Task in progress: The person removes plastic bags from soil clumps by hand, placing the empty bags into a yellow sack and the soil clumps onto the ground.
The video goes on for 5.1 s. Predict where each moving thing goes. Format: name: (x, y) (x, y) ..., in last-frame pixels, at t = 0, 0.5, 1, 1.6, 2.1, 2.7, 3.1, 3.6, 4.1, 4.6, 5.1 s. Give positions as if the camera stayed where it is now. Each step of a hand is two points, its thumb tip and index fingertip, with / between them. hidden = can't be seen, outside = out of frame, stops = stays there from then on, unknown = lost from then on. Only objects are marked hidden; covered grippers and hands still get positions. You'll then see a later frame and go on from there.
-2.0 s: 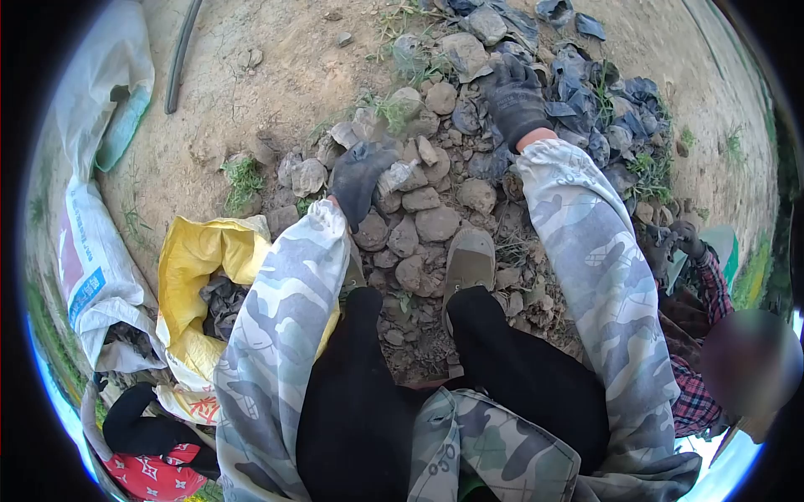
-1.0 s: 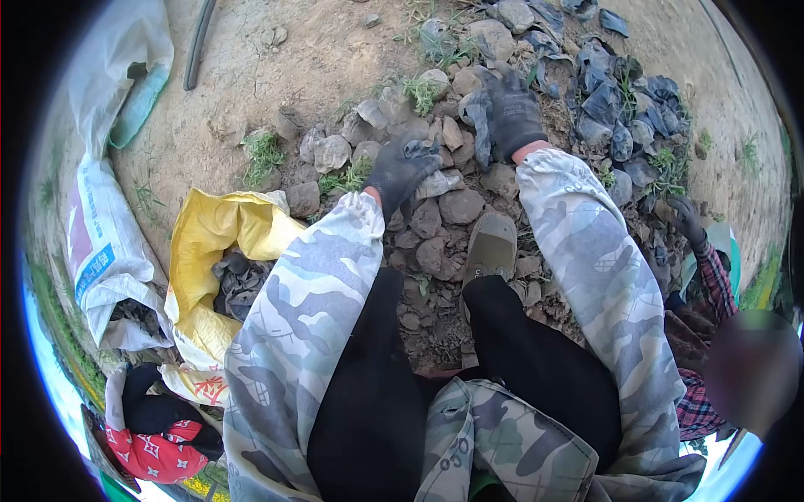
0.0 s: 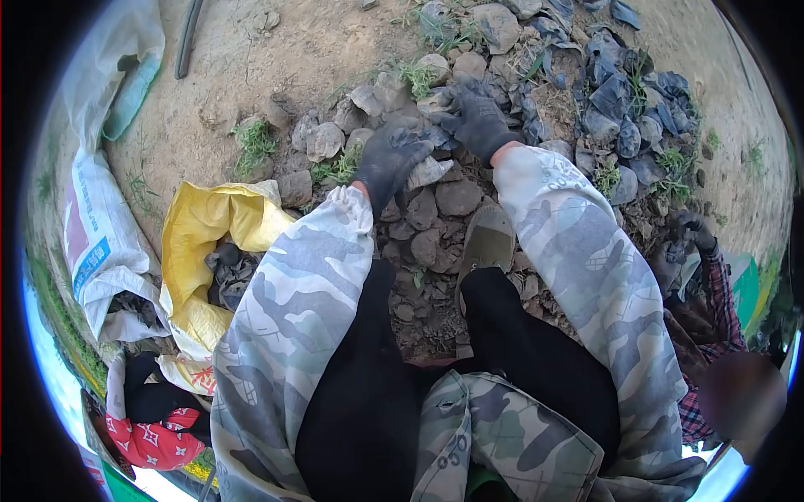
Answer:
bunch of crumpled grey plastic bags: (428, 166) (423, 165) (417, 168) (406, 177) (425, 198) (434, 201) (424, 197) (430, 178) (430, 181) (429, 183) (415, 173)
small dark plastic bag: (440, 115) (432, 124) (429, 137) (418, 159) hidden hidden hidden hidden hidden hidden hidden
brown soil clump: (436, 104) (430, 107) (423, 91) (448, 121) hidden hidden hidden hidden hidden hidden hidden
dusty grey plastic bag: hidden hidden hidden hidden (494, 85) (492, 89) (492, 86) (489, 76) (485, 83) (475, 98) (457, 126)
left hand: (431, 146)/(420, 129) (425, 144)/(416, 130) (413, 150)/(400, 126) (405, 157)/(401, 144) (430, 183)/(425, 165) (440, 181)/(434, 173) (433, 175)/(426, 166) (433, 159)/(424, 151) (433, 157)/(424, 153) (435, 160)/(427, 159) (415, 149)/(412, 119)
right hand: (438, 119)/(445, 97) (435, 110)/(440, 98) (433, 100)/(435, 88) (445, 127)/(465, 99) (377, 88)/(404, 59) (500, 116)/(495, 90) (506, 94)/(499, 74) (494, 89)/(483, 66) (486, 90)/(490, 69) (477, 110)/(472, 92) (476, 118)/(473, 105)

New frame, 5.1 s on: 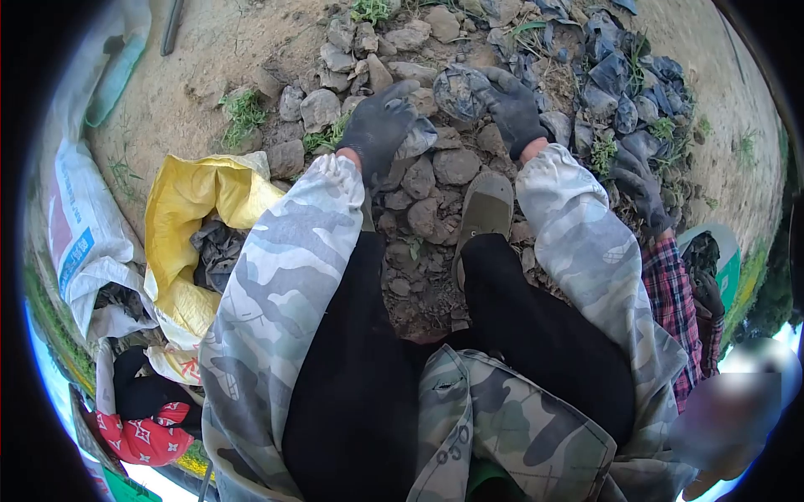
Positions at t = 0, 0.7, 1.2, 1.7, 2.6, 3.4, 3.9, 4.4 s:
bunch of crumpled grey plastic bags: (416, 138) (422, 146) (411, 145) (408, 145) (428, 117) (398, 87) (386, 65) (359, 75)
dusty grey plastic bag: (460, 92) (447, 108) (436, 101) (433, 96) (447, 98) (453, 63) (401, 53) (400, 70)
pale brown soil clump: (460, 94) (449, 114) (438, 121) (435, 118) (444, 112) (443, 138) stops
left hand: (416, 112)/(413, 84) (431, 118)/(423, 107) (417, 119)/(411, 116) (420, 117)/(409, 103) (431, 105)/(431, 86) (408, 66)/(395, 51) (364, 78)/(372, 52) (348, 75)/(341, 59)
right hand: (478, 85)/(475, 73) (445, 128)/(463, 88) (469, 99)/(472, 91) (458, 99)/(455, 92) (469, 94)/(457, 81) (510, 57)/(501, 52) (486, 90)/(488, 80) (487, 101)/(487, 90)

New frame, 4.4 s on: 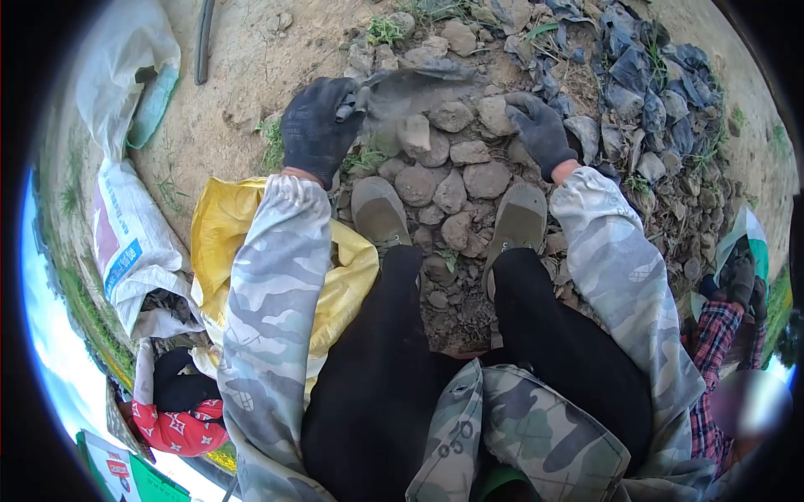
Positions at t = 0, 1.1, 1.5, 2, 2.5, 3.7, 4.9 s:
yellow woven sack: (232, 264) (232, 264) (232, 264) (232, 264) (232, 264) (260, 274) (253, 284)
bunch of crumpled grey plastic bags: (373, 100) (267, 257) (266, 266) (253, 257) (253, 257) (274, 264) (256, 267)
dusty grey plastic bag: (415, 90) (296, 255) (254, 230) (251, 213) (251, 213) (289, 265) (291, 262)
black plastic seedling bag: hidden (546, 117) (552, 119) (467, 116) (470, 141) (470, 86) hidden
left hand: (364, 101)/(354, 87) (278, 284)/(261, 261) (251, 277)/(236, 272) (443, 117)/(428, 97) (377, 154)/(363, 119) (281, 275)/(273, 266) (305, 268)/(293, 245)
right hand: (508, 111)/(508, 101) (564, 110)/(573, 93) (566, 116)/(573, 110) (477, 144)/(476, 130) (483, 161)/(483, 141) (508, 89)/(499, 94) (313, 252)/(313, 234)

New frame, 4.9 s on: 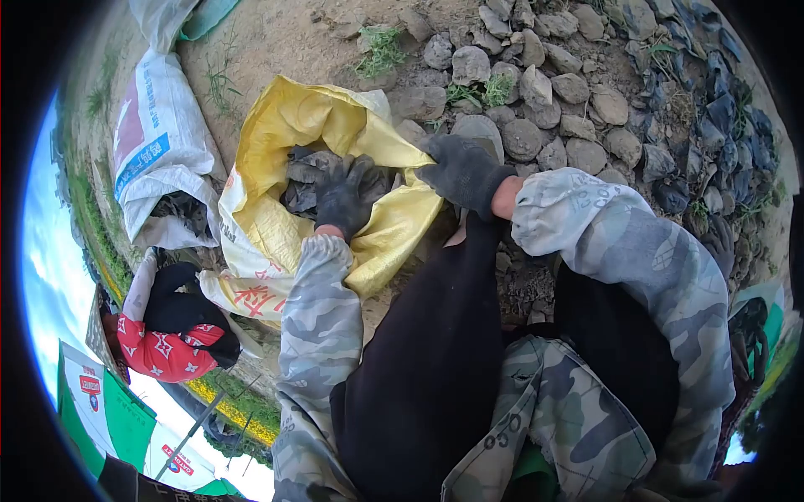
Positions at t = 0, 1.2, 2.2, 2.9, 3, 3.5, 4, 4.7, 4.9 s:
yellow woven sack: (314, 195) (322, 156) (340, 134) stops
dusty grey plastic bag: (364, 182) (327, 161) hidden hidden hidden hidden hidden hidden hidden
black plastic seedling bag: hidden (657, 162) (610, 109) (584, 115) (585, 118) (592, 119) (603, 90) (600, 78) (604, 69)
crumbly brown soil clump: hidden hidden (613, 114) (605, 117) (603, 118) (597, 120) (614, 97) (599, 89) (601, 79)
left hand: (377, 192)/(368, 164) (249, 132)/(232, 129) (597, 126)/(588, 117) (588, 123)/(582, 113) (585, 123)/(576, 112) (597, 108)/(587, 102) (593, 75)/(594, 83) (577, 81)/(555, 53) (574, 64)/(558, 62)
right hand: (416, 171)/(417, 152) (660, 157)/(676, 145) (620, 117)/(624, 107) (606, 127)/(594, 97) (600, 125)/(589, 99) (603, 109)/(596, 95) (638, 76)/(629, 73) (640, 84)/(626, 76) (646, 87)/(638, 82)

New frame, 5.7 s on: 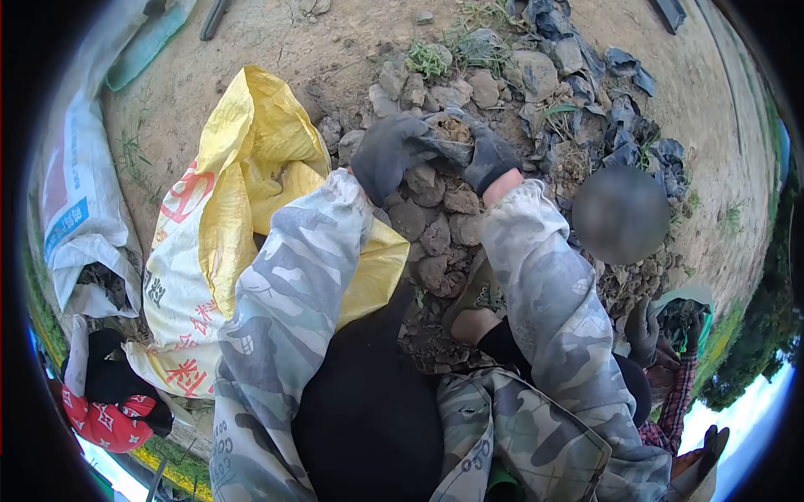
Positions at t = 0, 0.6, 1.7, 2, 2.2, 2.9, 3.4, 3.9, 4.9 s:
black plastic seedling bag: (446, 141) (411, 120) (415, 145) (414, 160) (412, 158) (424, 175) (432, 180) (429, 180) (442, 188)
crumbly brown soil clump: (450, 129) (453, 151) hidden hidden hidden hidden hidden hidden hidden
grey plastic bag with soil and grass: (481, 49) (481, 49) (484, 143) (480, 160) (481, 157) (461, 196) (467, 196) (463, 195) (428, 221)
left hand: (422, 136)/(431, 127) (409, 132)/(415, 108) (421, 179)/(422, 164) (410, 183)/(418, 177) (411, 180)/(416, 173) (405, 177)/(415, 167) (405, 179)/(418, 180) (401, 182)/(413, 178) (428, 207)/(433, 182)
right hand: (447, 148)/(453, 122) (491, 100)/(485, 83) (475, 166)/(492, 149) (484, 188)/(504, 170) (482, 171)/(492, 153) (492, 191)/(481, 180) (507, 187)/(512, 178) (465, 205)/(475, 191) (544, 172)/(562, 169)

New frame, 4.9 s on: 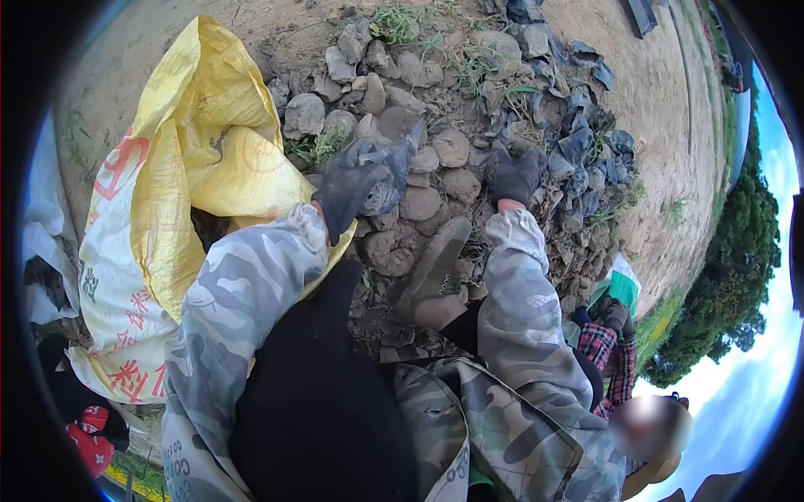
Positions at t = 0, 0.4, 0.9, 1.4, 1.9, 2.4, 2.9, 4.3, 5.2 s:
black plastic seedling bag: (397, 157) (397, 158) (405, 138) (411, 148) (410, 151) (409, 166) (412, 178) stops
grey plastic bag with soil and grass: (381, 191) (383, 193) (403, 172) (418, 173) (417, 175) (420, 191) (421, 197) (413, 199) (412, 201)
blue-grey plastic bag: hidden hidden hidden (479, 130) (465, 129) (466, 113) (449, 116) (406, 146) (408, 147)
grey-brown soil clump: hidden hidden hidden (486, 97) (486, 97) (486, 97) (486, 97) (478, 95) (447, 102)
left hand: (381, 177)/(387, 150) (385, 174)/(388, 145) (385, 178)/(404, 143) (380, 188)/(400, 150) (381, 189)/(401, 153) (374, 187)/(393, 162) (391, 172)/(408, 152) (386, 190)/(402, 179) (387, 189)/(401, 179)
right hand: (499, 149)/(517, 148) (470, 148)/(482, 143) (424, 174)/(425, 162) (477, 140)/(490, 126) (476, 134)/(483, 127) (479, 118)/(485, 115) (445, 142)/(452, 138) (483, 95)/(485, 100) (450, 100)/(467, 89)

